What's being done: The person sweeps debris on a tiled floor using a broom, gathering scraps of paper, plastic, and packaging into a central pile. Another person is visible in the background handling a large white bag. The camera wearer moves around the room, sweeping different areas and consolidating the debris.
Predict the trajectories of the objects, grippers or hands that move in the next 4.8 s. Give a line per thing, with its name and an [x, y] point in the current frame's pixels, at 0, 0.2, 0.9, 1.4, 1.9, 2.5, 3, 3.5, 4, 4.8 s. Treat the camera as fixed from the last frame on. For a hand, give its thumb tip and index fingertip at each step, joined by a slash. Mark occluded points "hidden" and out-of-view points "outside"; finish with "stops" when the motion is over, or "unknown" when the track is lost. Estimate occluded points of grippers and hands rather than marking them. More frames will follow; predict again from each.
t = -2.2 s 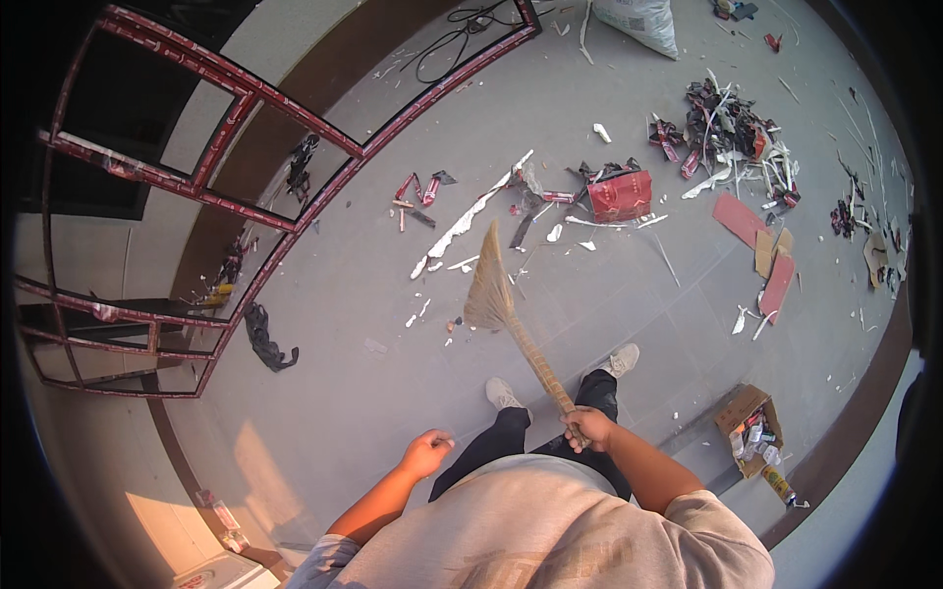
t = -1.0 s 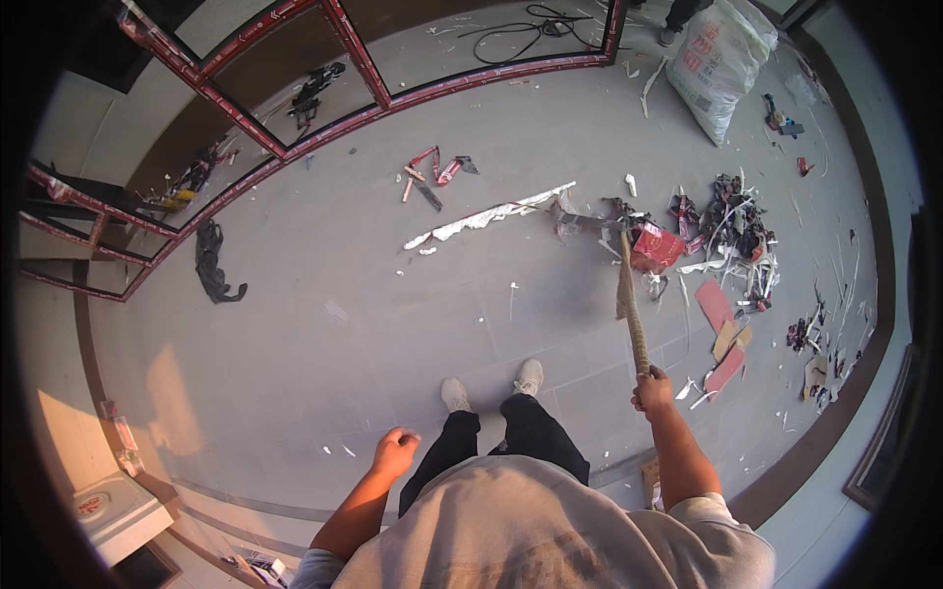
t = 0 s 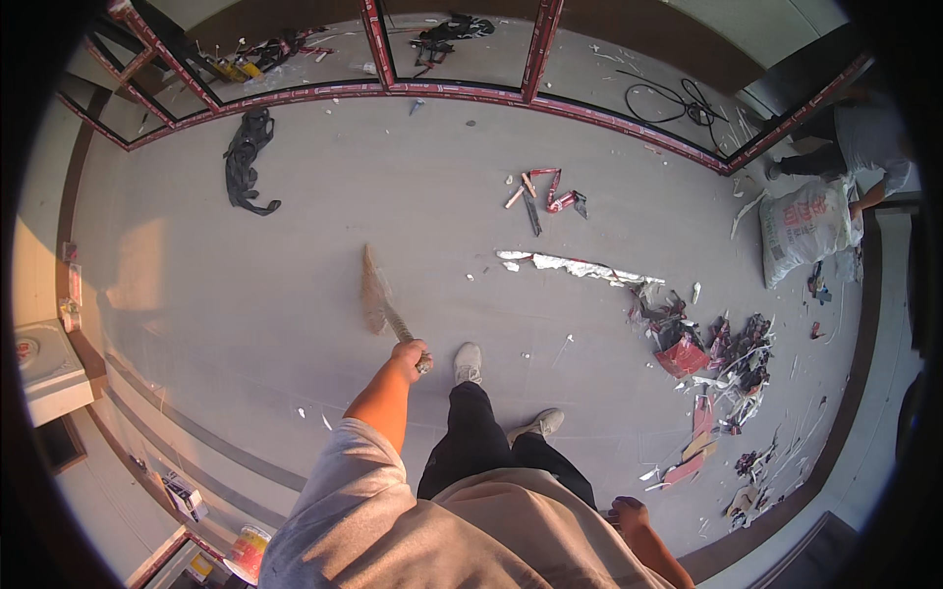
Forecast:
straw broom: [387, 309] [476, 289] [687, 296] [528, 185] [713, 272] [654, 172] [494, 145] [333, 80] [273, 49] [255, 27]
long white foam strip: [581, 268] [581, 268] [746, 284] [739, 269] [739, 269] [739, 269] [739, 269] hidden hidden hidden
left hand: [428, 344]/[427, 346] [518, 344]/[513, 345] [655, 368]/[642, 336] [547, 242]/[523, 231] [688, 313]/[681, 308] [688, 234]/[666, 242] [366, 335]/[369, 351] [276, 260]/[281, 265] [253, 267]/[255, 272] [158, 170]/[162, 171]
right hand: [615, 503]/[615, 499] [621, 492]/[620, 486] [693, 472]/[688, 471] [695, 416]/[688, 415] [704, 378]/[695, 379] [664, 233]/[649, 244] [578, 221]/[577, 226] [425, 104]/[444, 108] [329, 37]/[347, 33] [279, 26]/[285, 22]

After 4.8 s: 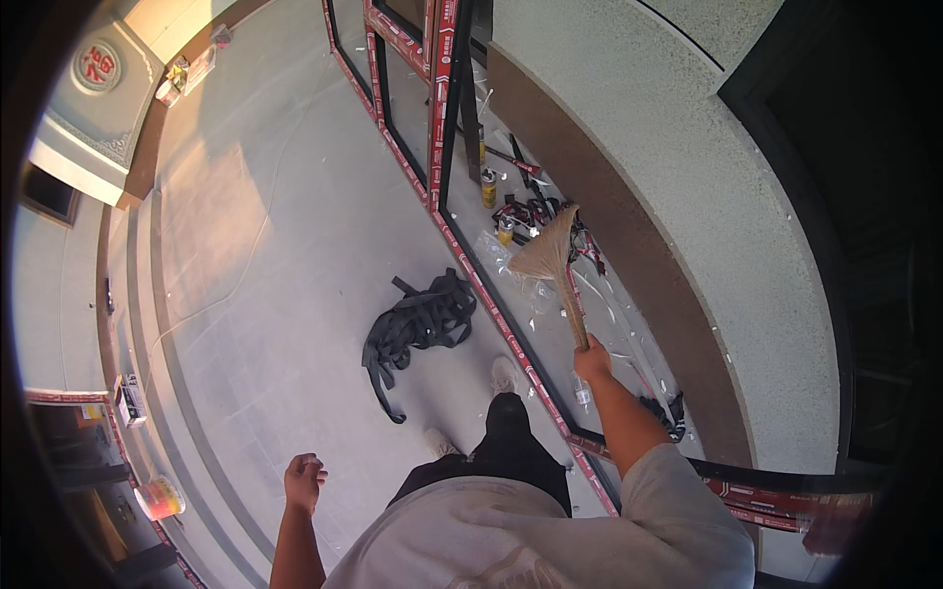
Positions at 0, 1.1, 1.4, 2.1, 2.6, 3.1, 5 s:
straw broom: [561, 274] [531, 165] [591, 256] [661, 381] [593, 389] [584, 534] outside
clump of black and red tape scraps: [538, 221] [538, 221] [559, 277] [667, 404] [639, 424] stops
left hand: [316, 467]/[321, 464] [363, 492]/[363, 488] [371, 499]/[372, 492] [384, 434]/[387, 434] [326, 421]/[329, 422] [376, 419]/[377, 419] outside
right hand: [579, 350]/[587, 336] [569, 203]/[573, 197] [629, 303]/[633, 299] [673, 430]/[677, 429] [574, 434]/[572, 438] outside outside

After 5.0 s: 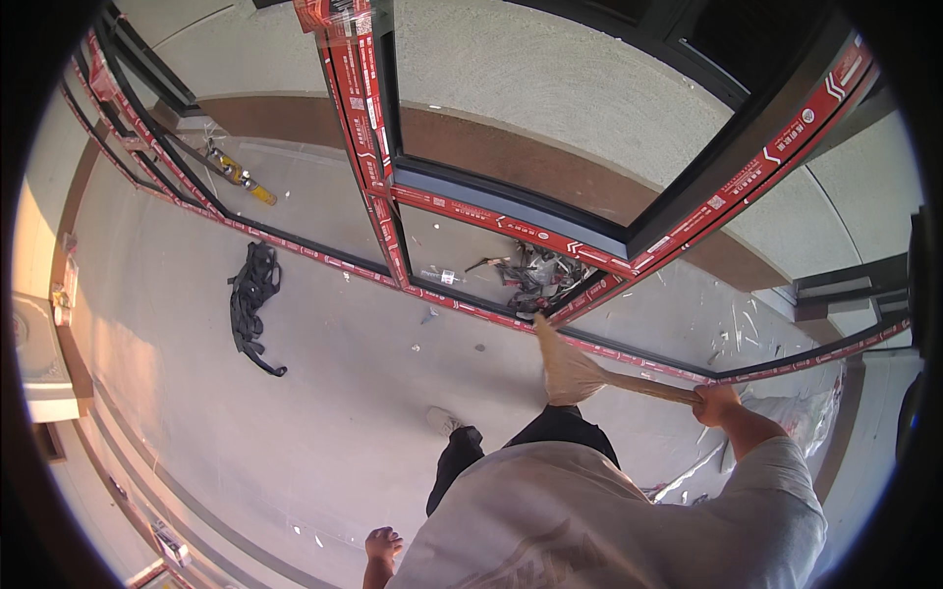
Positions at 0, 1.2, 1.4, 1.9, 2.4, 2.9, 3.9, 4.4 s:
straw broom: [604, 377] [617, 299] [657, 309] [687, 312] [653, 267] [777, 327] [744, 441] [791, 374]
clump of black and red tape scraps: [539, 275] [622, 289] [639, 292] [723, 309] [723, 309] [760, 338] [773, 374] [773, 374]
left hand: [387, 530]/[390, 533] [533, 503]/[531, 504] [510, 492]/[509, 490] [486, 486]/[487, 486] [527, 495]/[529, 495] [578, 423]/[577, 423] [579, 411]/[574, 409] [662, 454]/[656, 455]
right hand: [696, 406]/[697, 394] [661, 311]/[658, 301] [698, 339]/[699, 331] [715, 372]/[717, 362] [681, 305]/[677, 304] [777, 350]/[777, 352] [746, 478]/[741, 481] [789, 408]/[785, 409]

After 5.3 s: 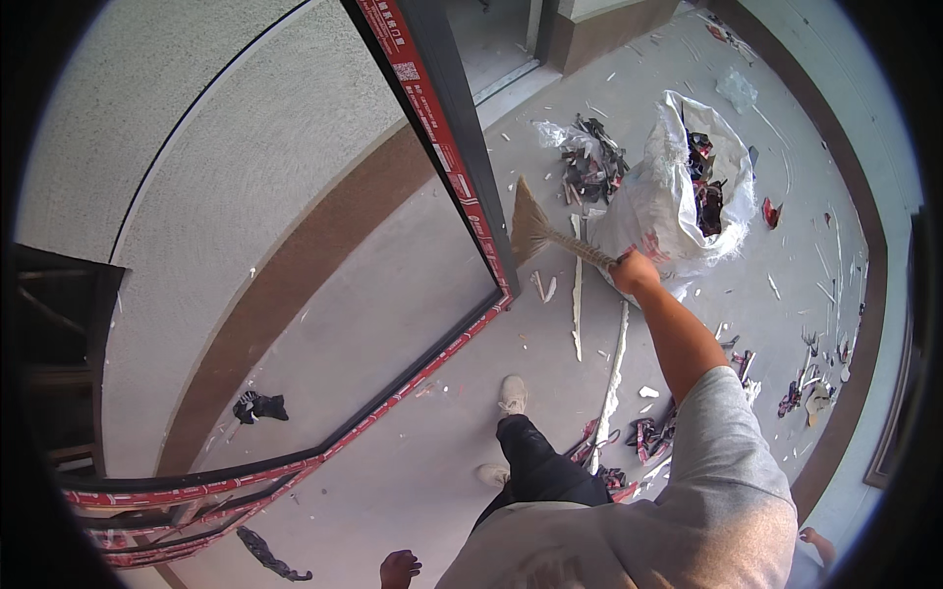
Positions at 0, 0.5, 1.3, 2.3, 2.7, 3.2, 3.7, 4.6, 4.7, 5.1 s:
straw broom: [551, 236] [651, 411] [440, 472] [516, 516] [622, 517] [755, 449] [686, 498] [674, 534] [652, 545] [727, 517]
long white foam strip: [613, 383] [624, 435] [650, 400] [650, 400] [650, 400] [712, 342] [702, 286] stops
red packaging bag: [614, 496] [614, 496] [614, 496] [614, 496] [628, 493] [698, 476] [698, 476] [698, 476] [698, 476] [720, 483]
left hand: [402, 557]/[408, 552] [406, 579]/[408, 577] outside/[444, 586] [374, 562]/[376, 559] [412, 576]/[413, 574] outside outside outside outside outside
right hand: [615, 269]/[622, 273] [670, 442]/[677, 442] [494, 479]/[501, 474] [560, 554]/[564, 550] [664, 541]/[664, 536] [765, 467]/[764, 465] [695, 538]/[695, 534] [677, 574]/[681, 570] [670, 577]/[672, 571] [743, 532]/[742, 529]

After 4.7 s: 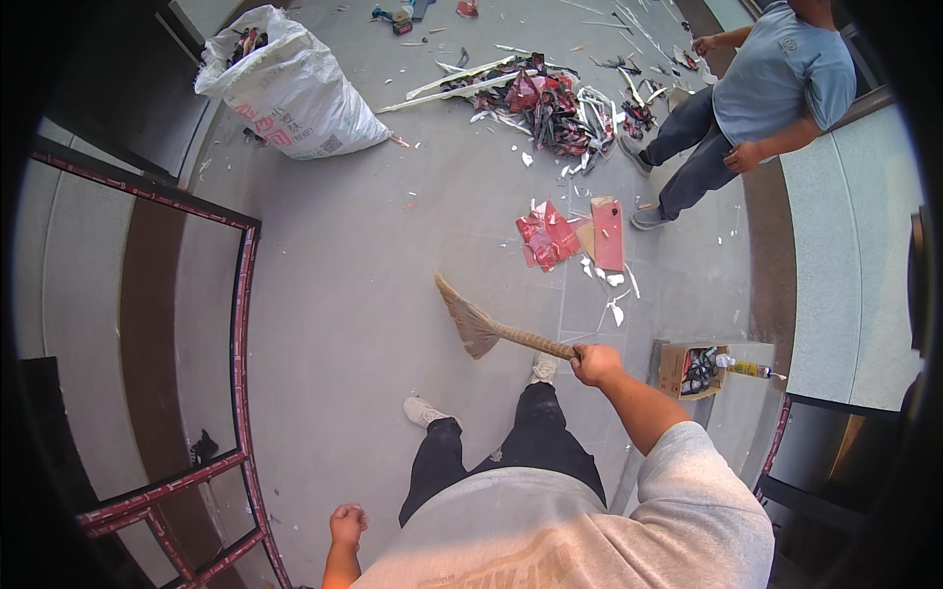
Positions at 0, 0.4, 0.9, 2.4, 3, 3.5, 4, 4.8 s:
straw broom: [495, 328] [603, 239] [583, 209] [458, 487] [446, 412] [361, 548] [382, 541] outside
red packaging bag: [547, 236] [564, 217] [606, 196] hidden hidden hidden hidden hidden
left hand: [355, 508]/[359, 506] [446, 518]/[447, 517] [478, 508]/[473, 507] [574, 419]/[564, 396] [493, 528]/[490, 528] [462, 574]/[465, 570] [559, 550]/[551, 541] outside
right hand: [579, 357]/[581, 350] [658, 243]/[656, 241] [641, 259]/[642, 252] [602, 432]/[589, 401] [560, 391]/[570, 386] [436, 521]/[427, 503] [442, 510]/[439, 496] [397, 587]/[399, 585]

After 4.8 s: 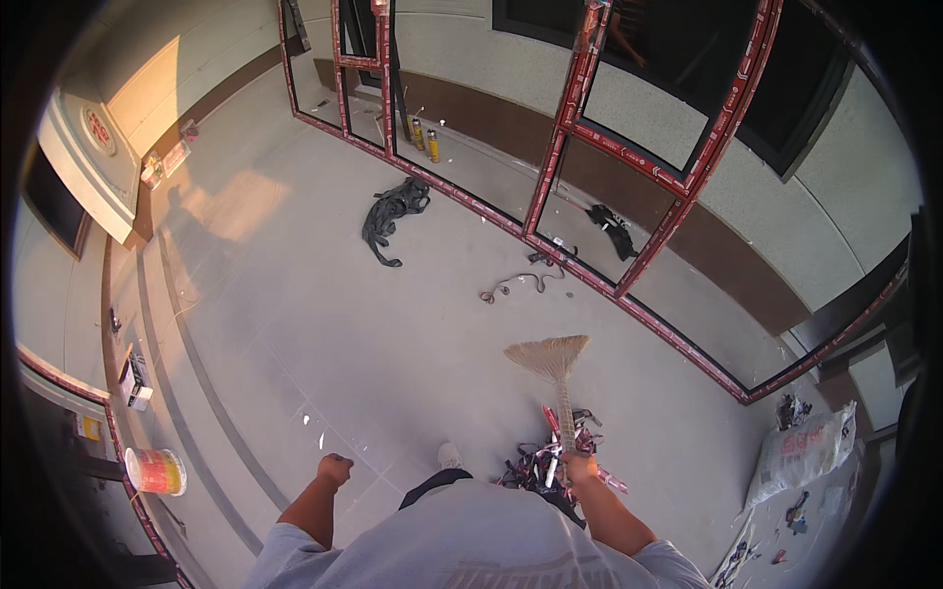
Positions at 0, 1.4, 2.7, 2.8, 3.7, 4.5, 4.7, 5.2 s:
straw broom: [561, 383] [553, 341] [640, 548] [645, 549] [546, 268] [642, 402] [669, 472] [698, 436]
tangled bundle of red and black tape: [554, 459] [554, 459] [636, 558] [642, 561] outside stops
left hand: [350, 462]/[346, 463] [344, 377]/[342, 381] [441, 393]/[439, 389] [445, 392]/[442, 388] [427, 275]/[425, 278] [492, 277]/[491, 279] [518, 319]/[515, 319] [654, 370]/[648, 368]
right hand: [561, 456]/[561, 457] [553, 386]/[549, 390] [615, 575]/[615, 575] [618, 575]/[619, 575] [549, 309]/[548, 309] [628, 450]/[626, 453] [651, 512]/[648, 513] [668, 482]/[665, 483]

